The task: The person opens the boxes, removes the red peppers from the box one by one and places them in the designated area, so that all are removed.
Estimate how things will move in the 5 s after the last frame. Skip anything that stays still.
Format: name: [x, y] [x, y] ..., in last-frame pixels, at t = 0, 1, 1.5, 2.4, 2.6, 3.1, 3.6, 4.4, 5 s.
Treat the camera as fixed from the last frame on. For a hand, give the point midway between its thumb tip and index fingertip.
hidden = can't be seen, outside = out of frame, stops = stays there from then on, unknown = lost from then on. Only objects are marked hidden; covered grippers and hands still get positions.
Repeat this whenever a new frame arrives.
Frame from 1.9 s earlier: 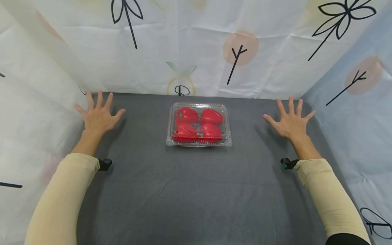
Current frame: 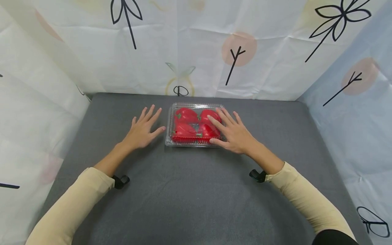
right hand: [209, 129] [192, 144] [188, 149] [181, 146] [179, 146] [178, 145] stops

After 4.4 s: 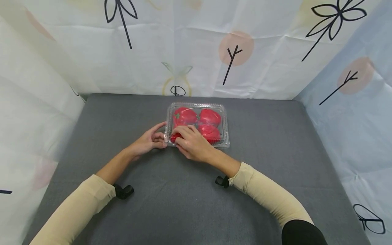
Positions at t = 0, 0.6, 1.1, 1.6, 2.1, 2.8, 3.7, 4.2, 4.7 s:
right hand: [175, 146] [175, 144] [178, 139] [198, 137] [209, 132] [213, 133] [219, 133] stops

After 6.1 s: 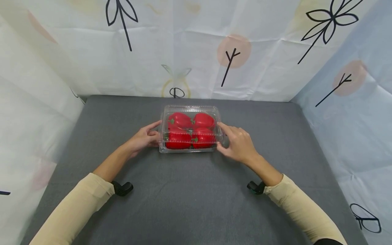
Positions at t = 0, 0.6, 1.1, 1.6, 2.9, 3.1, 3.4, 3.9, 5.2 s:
right hand: [218, 133] [224, 115] [226, 101] [225, 88] [221, 104] [218, 109] [214, 117] [213, 126] [208, 137]

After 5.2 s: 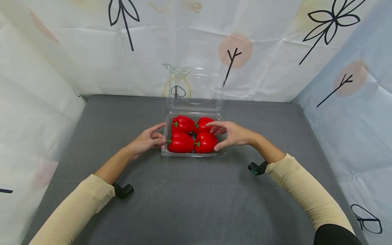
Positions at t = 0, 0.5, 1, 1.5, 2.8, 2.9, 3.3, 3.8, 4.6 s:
red bell pepper: [206, 143] [206, 143] [206, 143] [206, 143] [206, 143] [206, 143] [208, 141] [211, 136] [224, 128]
right hand: [209, 137] [207, 139] [206, 140] [204, 143] [204, 142] [205, 142] [206, 139] [210, 134] [221, 124]

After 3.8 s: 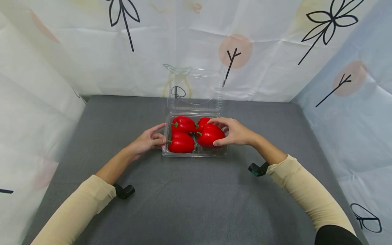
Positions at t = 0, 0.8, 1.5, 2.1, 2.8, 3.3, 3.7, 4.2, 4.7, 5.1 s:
red bell pepper: [211, 135] [225, 127] [237, 115] [252, 119] [267, 123] stops
right hand: [210, 133] [221, 124] [237, 111] [252, 117] [268, 119] [269, 118] [269, 117] [260, 111] [237, 118] [223, 120]

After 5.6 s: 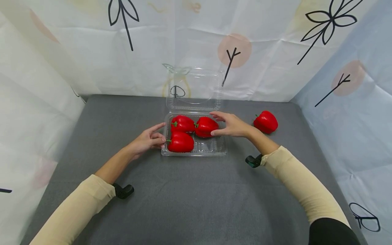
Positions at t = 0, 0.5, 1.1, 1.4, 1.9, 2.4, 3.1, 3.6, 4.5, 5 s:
red bell pepper: [206, 127] [206, 127] [206, 128] [206, 128] [206, 128] [206, 126] [218, 121] [234, 111] [241, 120] [241, 123]
right hand: [210, 123] [208, 123] [205, 126] [205, 126] [203, 124] [203, 122] [215, 119] [233, 109] [242, 118] [243, 122]

